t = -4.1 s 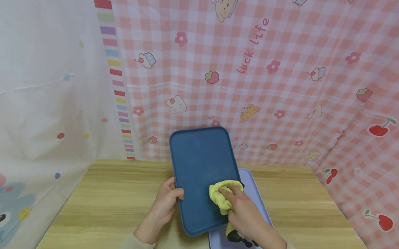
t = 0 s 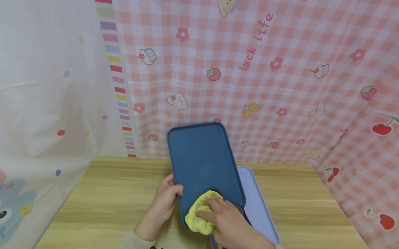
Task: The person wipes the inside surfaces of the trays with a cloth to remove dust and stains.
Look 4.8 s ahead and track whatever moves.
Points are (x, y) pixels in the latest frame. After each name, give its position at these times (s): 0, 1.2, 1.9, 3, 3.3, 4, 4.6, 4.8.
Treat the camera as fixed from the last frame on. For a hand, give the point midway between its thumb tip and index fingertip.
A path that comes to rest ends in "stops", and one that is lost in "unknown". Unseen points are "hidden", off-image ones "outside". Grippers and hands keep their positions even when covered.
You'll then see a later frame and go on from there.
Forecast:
yellow cleaning cloth: (203, 212) (198, 190) (198, 176) (194, 148) (196, 142) (203, 142) (203, 161) (203, 166)
right hand: (204, 215) (201, 190) (197, 179) (194, 150) (196, 144) (202, 143) (202, 165) (202, 170)

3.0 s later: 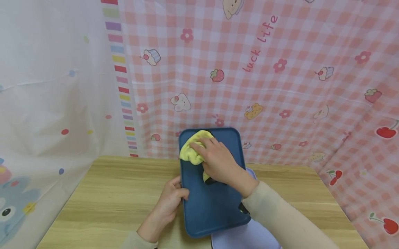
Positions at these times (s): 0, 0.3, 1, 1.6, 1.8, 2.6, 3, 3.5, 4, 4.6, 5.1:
dark blue tray: (214, 181) (215, 181) (213, 179) (211, 178) stops
yellow cleaning cloth: (196, 149) (199, 143) (206, 143) (205, 162) (205, 166) (206, 185) (207, 195) (213, 205) (220, 202) (219, 189) (216, 178)
right hand: (197, 151) (199, 145) (204, 144) (204, 166) (205, 171) (207, 188) (209, 198) (214, 207) (223, 203) (221, 191) (217, 180)

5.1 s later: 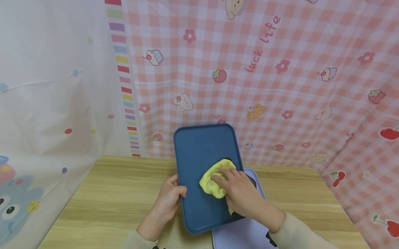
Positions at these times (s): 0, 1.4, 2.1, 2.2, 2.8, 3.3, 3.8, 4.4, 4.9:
yellow cleaning cloth: (218, 178) (213, 145) (224, 141) (225, 141) (227, 149) (229, 158) (230, 171) (233, 189) (237, 201)
right hand: (219, 180) (212, 147) (221, 140) (223, 140) (225, 148) (227, 157) (229, 170) (233, 187) (236, 200)

